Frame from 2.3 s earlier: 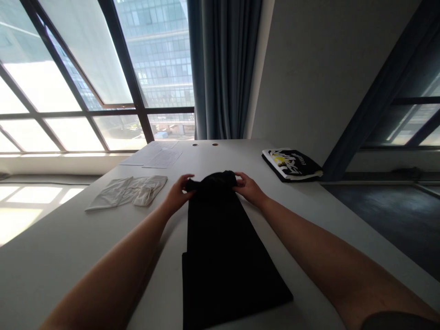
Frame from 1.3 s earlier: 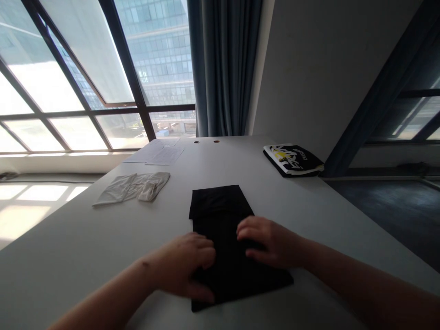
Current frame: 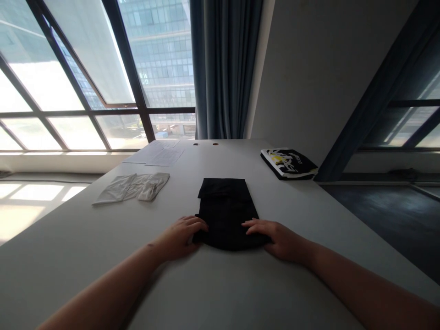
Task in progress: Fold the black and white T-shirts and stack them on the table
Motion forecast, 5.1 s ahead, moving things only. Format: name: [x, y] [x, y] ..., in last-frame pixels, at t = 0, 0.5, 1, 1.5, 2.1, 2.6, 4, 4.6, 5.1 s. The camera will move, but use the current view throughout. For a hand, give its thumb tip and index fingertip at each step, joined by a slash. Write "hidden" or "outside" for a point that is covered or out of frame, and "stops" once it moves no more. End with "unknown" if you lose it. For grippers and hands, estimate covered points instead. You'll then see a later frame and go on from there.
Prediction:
plain black T-shirt: [228, 214] [238, 256] [231, 272] [229, 276] [232, 249] [232, 248] [224, 265] [264, 147] [289, 156]
left hand: [198, 243]/[209, 235] [200, 230]/[198, 238] [194, 243]/[200, 242] [189, 243]/[193, 245] [198, 219]/[197, 216] [216, 246]/[211, 220] [205, 226]/[202, 230] [196, 226]/[194, 229] [196, 224]/[194, 227]
right hand: [268, 244]/[247, 236] [270, 235]/[262, 234] [251, 228]/[249, 228] [243, 227]/[243, 230] [255, 218]/[252, 218] [242, 235]/[236, 216] [244, 247]/[229, 226] [278, 139]/[273, 129] [296, 163]/[306, 157]

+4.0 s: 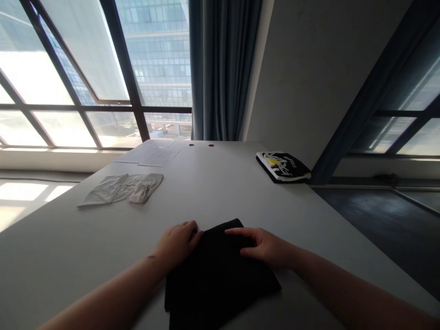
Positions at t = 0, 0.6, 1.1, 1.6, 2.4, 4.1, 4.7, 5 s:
plain black T-shirt: [219, 275] [261, 152] [284, 161] [287, 163] stops
white T-shirt: [125, 190] [125, 190] [125, 190] [125, 190] [212, 217] [223, 230] [221, 214] [217, 212]
left hand: [200, 231]/[196, 236] [190, 232]/[187, 234] [190, 229]/[187, 232] [168, 205]/[168, 198] [216, 234]/[217, 225] [198, 224]/[190, 234] [159, 201]/[155, 199] [191, 217]/[194, 212]
right hand: [240, 254]/[224, 232] [275, 143]/[270, 134] [290, 167]/[300, 162] unknown

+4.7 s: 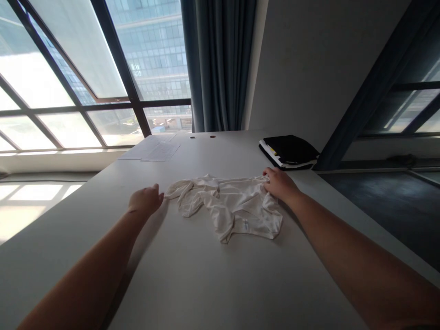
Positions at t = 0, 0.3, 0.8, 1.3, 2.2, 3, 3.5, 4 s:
white T-shirt: [225, 204] [221, 201] [217, 219] [211, 224] [238, 240] [238, 232] [236, 233] [232, 232]
left hand: [163, 194]/[159, 192] [195, 207]/[198, 202] [211, 255]/[211, 255] [194, 207]/[195, 204] [216, 225]/[220, 212] [154, 193]/[150, 190] [182, 196]/[178, 187] [154, 193]/[152, 193]
right hand: [268, 181]/[264, 175] [228, 228]/[224, 211] [248, 195]/[243, 194] [224, 217]/[228, 213] [253, 188]/[249, 183] [263, 182]/[268, 178] [263, 181]/[266, 176] [277, 180]/[278, 175]

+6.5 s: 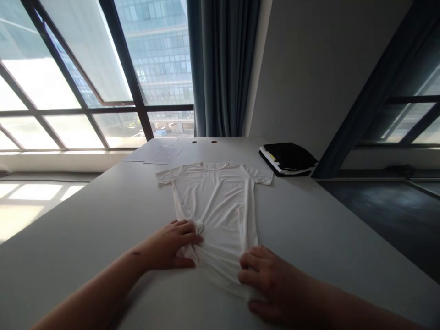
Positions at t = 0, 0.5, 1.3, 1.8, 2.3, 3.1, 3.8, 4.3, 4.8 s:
white T-shirt: [217, 213] [218, 233] [221, 251] [223, 255] [220, 238] [218, 233] stops
left hand: [193, 264]/[201, 244] [151, 282]/[150, 283] [123, 329]/outside [161, 303]/[178, 277] [159, 181]/[155, 179] [162, 182]/[156, 175] [162, 184]/[161, 183] [164, 178]/[164, 173] [194, 184]/[195, 175]
right hand: [252, 310]/[247, 290] [296, 281]/[309, 292] outside outside [274, 182]/[283, 184] [272, 177]/[272, 177] [246, 181]/[239, 170] [235, 195]/[231, 185] [236, 195]/[232, 185]

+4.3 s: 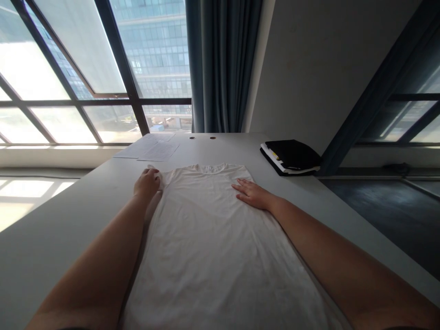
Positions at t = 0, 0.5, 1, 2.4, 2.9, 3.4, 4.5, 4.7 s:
white T-shirt: [214, 237] [216, 237] [217, 234] [204, 239] [220, 230] [230, 237] [235, 235] [230, 236]
left hand: [158, 177]/[158, 172] [191, 185]/[192, 175] [191, 188]/[191, 179] unknown
right hand: [236, 196]/[232, 185] [236, 196]/[232, 186] [236, 194]/[232, 182] [171, 173]/[171, 172] [199, 162]/[199, 163] [228, 170]/[227, 165] [249, 170]/[244, 168] [248, 168]/[244, 167]

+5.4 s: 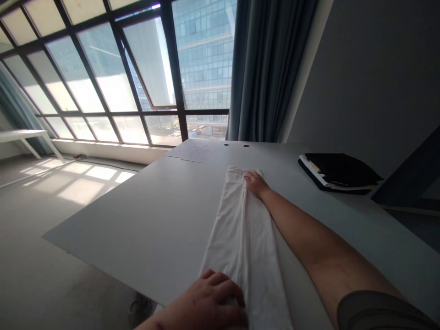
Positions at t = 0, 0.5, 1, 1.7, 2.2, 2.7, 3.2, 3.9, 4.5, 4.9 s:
white T-shirt: [244, 238] [241, 245] [246, 249] [255, 236] [250, 232] [244, 235] [246, 234] [250, 237] stops
left hand: [241, 329]/[246, 321] [188, 284]/[204, 268] [204, 264]/[221, 248] [225, 262]/[228, 264] [226, 225]/[229, 218] [233, 181]/[232, 176] [235, 172]/[234, 165] [228, 205]/[232, 206] [229, 196]/[231, 187] [231, 196]/[234, 189]
right hand: [245, 179]/[244, 174] [286, 277]/[265, 271] [275, 300]/[259, 277] [297, 274]/[300, 287] [281, 236]/[279, 235] [261, 187]/[257, 183] [262, 175]/[259, 169] [279, 213]/[265, 212] [264, 202]/[260, 190] [268, 206]/[260, 196]

